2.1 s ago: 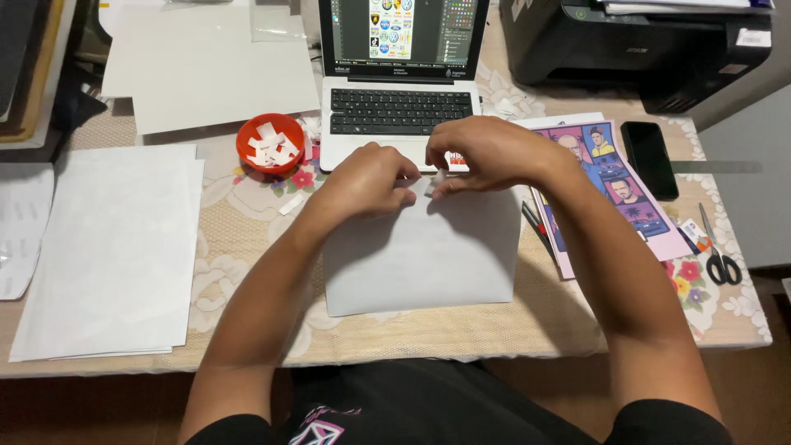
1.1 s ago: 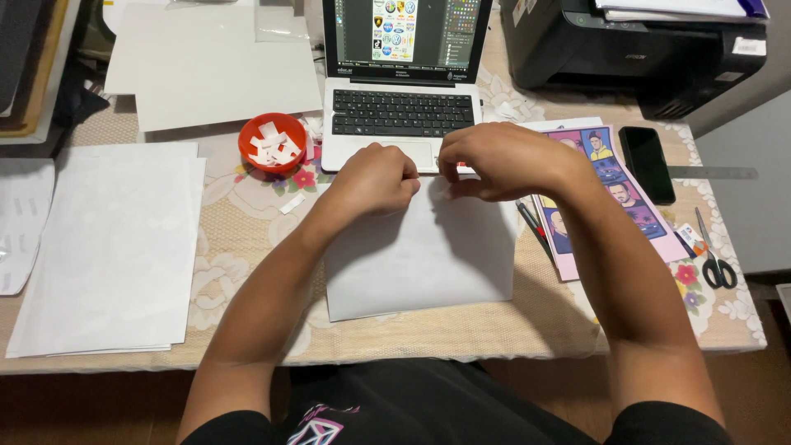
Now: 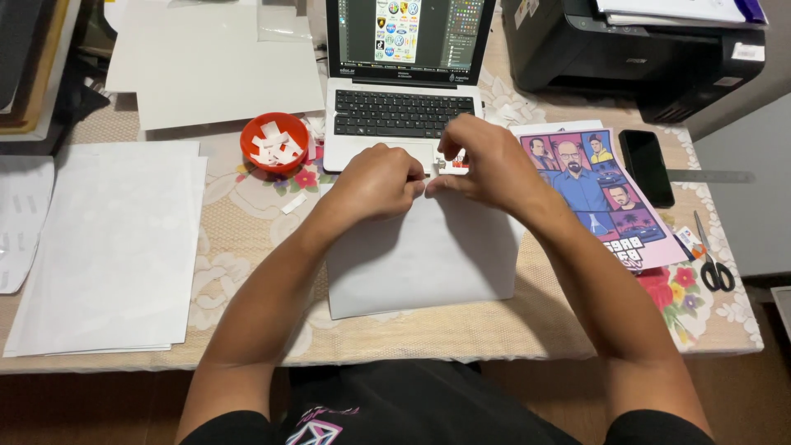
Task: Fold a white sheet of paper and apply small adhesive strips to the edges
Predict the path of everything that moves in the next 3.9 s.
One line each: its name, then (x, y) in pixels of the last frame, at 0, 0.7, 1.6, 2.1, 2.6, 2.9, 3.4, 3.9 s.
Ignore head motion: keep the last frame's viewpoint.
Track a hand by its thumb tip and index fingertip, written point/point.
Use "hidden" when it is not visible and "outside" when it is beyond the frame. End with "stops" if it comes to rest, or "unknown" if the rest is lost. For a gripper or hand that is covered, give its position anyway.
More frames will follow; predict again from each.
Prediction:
white sheet of paper: (423, 245) (423, 245) (422, 244) (423, 242) (422, 204) (429, 198) (424, 208) (440, 226)
left hand: (420, 184)/(412, 193) (422, 183)/(411, 197) (418, 181)/(408, 193) (383, 194)/(378, 186) (355, 205)/(355, 187) (376, 206)/(372, 186) (373, 214)/(365, 201) (373, 242)/(375, 231)
right hand: (429, 187)/(443, 155) (440, 186)/(444, 191) (428, 185)/(436, 185) (434, 194)/(442, 187) (450, 151)/(451, 162) (452, 162)/(459, 147) (436, 192)/(444, 143) (445, 201)/(440, 155)

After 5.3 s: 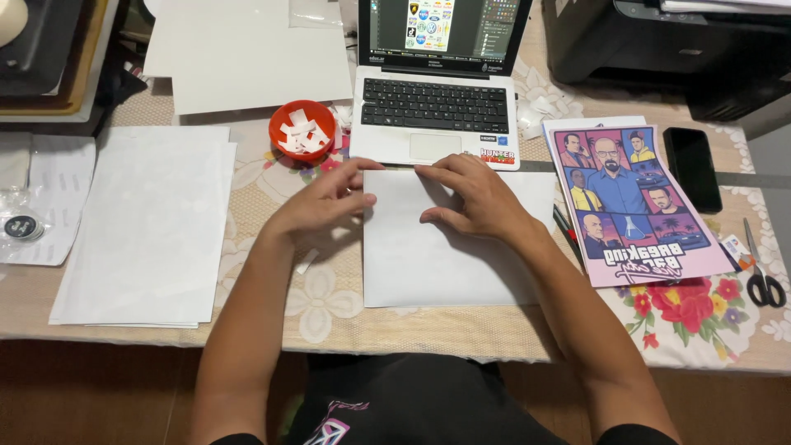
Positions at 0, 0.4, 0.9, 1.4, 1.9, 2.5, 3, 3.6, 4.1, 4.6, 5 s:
small adhesive strip: (319, 192) (319, 192) (323, 186) (405, 178) (415, 182) (408, 181) (402, 180) (394, 183) (393, 174) (410, 168) (408, 165)
left hand: (375, 203)/(382, 173) (303, 198)/(303, 184) (310, 190)/(312, 184) (395, 179)/(393, 179) (408, 188)/(407, 191) (341, 139)/(349, 152) (387, 175)/(396, 182) (384, 179)/(391, 186) (398, 178)/(385, 169) (413, 185)/(410, 186) (418, 190)/(412, 184)
right hand: (420, 216)/(417, 168) (421, 214)/(418, 167) (419, 212)/(417, 172) (413, 207)/(422, 187) (420, 194)/(417, 189) (433, 179)/(429, 179) (419, 140)/(416, 140) (419, 147)/(422, 136) (429, 199)/(427, 176) (428, 191)/(426, 168) (429, 192)/(426, 171)

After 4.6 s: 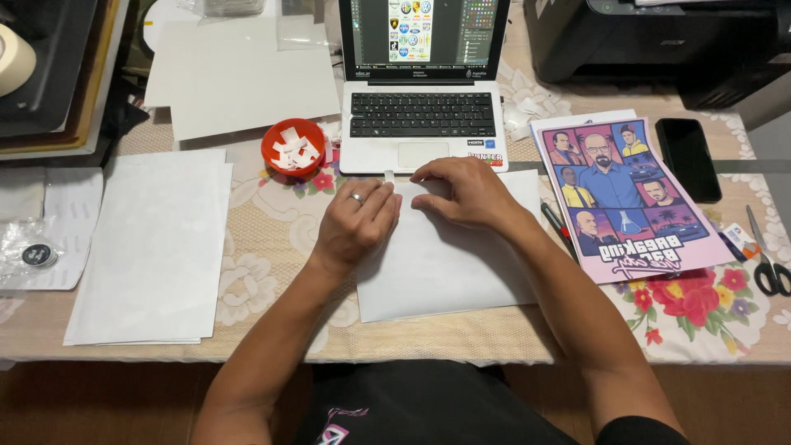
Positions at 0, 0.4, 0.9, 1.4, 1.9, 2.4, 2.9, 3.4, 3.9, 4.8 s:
white sheet of paper: (449, 245) (448, 245) (445, 244) (442, 245) (442, 246) (442, 247) (441, 247) (439, 248) (442, 244) (437, 207)
left hand: (398, 195)/(395, 195) (404, 199)/(398, 193) (395, 195)/(390, 187) (390, 197)/(386, 194) (387, 203)/(384, 177) (387, 201)/(387, 187) (387, 213)/(383, 181) (378, 201)/(376, 169) (371, 206)/(371, 169) (349, 188)/(352, 173)
right hand: (415, 199)/(412, 177) (416, 200)/(412, 179) (412, 201)/(410, 182) (409, 203)/(406, 185) (410, 204)/(406, 185) (409, 207)/(405, 188) (408, 207)/(405, 188) (408, 206)/(404, 187) (413, 202)/(411, 182) (490, 172)/(490, 148)

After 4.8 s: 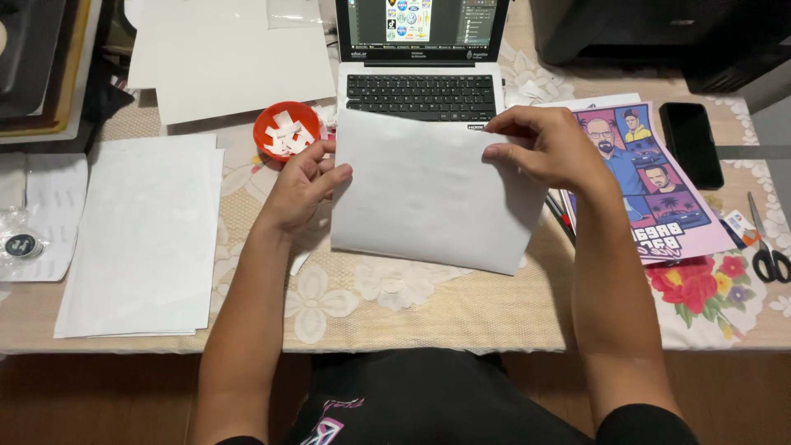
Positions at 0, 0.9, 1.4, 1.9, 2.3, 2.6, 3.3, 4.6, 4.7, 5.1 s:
white sheet of paper: (435, 192) (410, 159) (415, 165) (415, 169) (382, 163) (392, 189) (389, 189) (422, 215) stops
left hand: (344, 172)/(347, 157) (389, 189)/(369, 150) (382, 189)/(367, 147) (381, 184)/(361, 144) (341, 170)/(306, 125) (355, 175)/(349, 123) (352, 161)/(358, 115) (393, 206)/(361, 186) (387, 204)/(353, 182) (293, 126)/(288, 120)
right hand: (490, 155)/(490, 130) (445, 196)/(492, 126) (452, 190)/(506, 119) (479, 176)/(514, 129) (463, 215)/(485, 189) (432, 245)/(444, 201) (515, 204)/(558, 141) (470, 160)/(493, 129) (470, 160)/(495, 127) (469, 149)/(482, 133)

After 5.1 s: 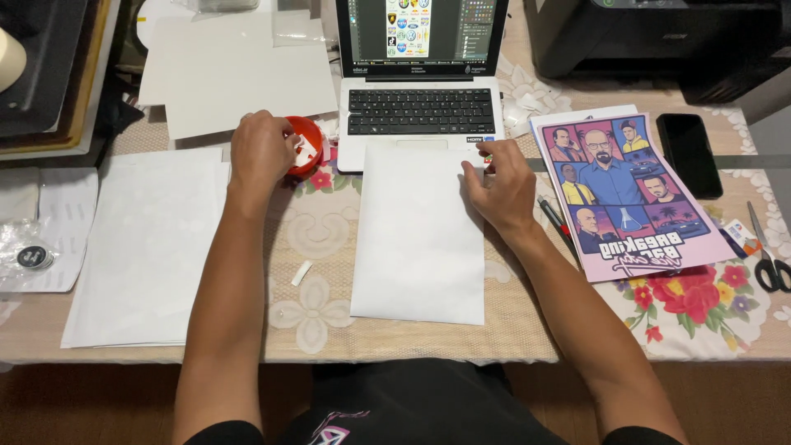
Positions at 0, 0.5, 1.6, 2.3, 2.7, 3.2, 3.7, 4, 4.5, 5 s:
small adhesive strip: hidden hidden (415, 207) (428, 194) (469, 160) (483, 158) (493, 145) stops
left hand: (294, 141)/(289, 136) (293, 123)/(289, 122) (408, 197)/(413, 202) (302, 109)/(305, 104) (380, 194)/(356, 176) (394, 186)/(390, 162) (390, 183)/(386, 154) (389, 183)/(384, 156) (391, 184)/(388, 162) (389, 188)/(387, 168)
right hand: (465, 163)/(478, 148) (464, 163)/(473, 155) (421, 209)/(420, 211) (427, 197)/(431, 194) (465, 173)/(479, 156) (478, 168)/(489, 150) (494, 152)/(508, 137) (487, 152)/(503, 135) (488, 154)/(505, 128) (489, 142)/(504, 145)

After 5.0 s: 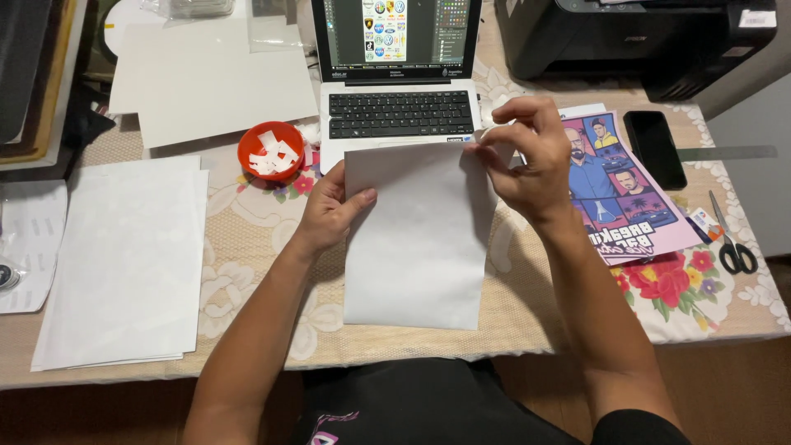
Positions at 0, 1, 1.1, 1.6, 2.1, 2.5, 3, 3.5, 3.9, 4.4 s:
white sheet of paper: (415, 232) (412, 230) (413, 228) (413, 229) (414, 229) (416, 224) (408, 205) (408, 202) (399, 187) (399, 182)
left hand: (374, 188)/(372, 168) (374, 183)/(371, 168) (372, 183)/(369, 166) (373, 183)/(370, 163) (374, 184)/(369, 162) (370, 180)/(364, 154) (361, 171)/(349, 142) (372, 186)/(355, 158) (367, 181)/(346, 158) (363, 175)/(344, 136)
right hand: (470, 140)/(485, 141) (466, 154)/(474, 147) (465, 152)/(472, 149) (469, 145)/(467, 146) (463, 153)/(475, 158) (468, 144)/(475, 136) (457, 171)/(462, 165) (438, 197)/(470, 141) (435, 208)/(462, 148) (431, 220)/(474, 141)

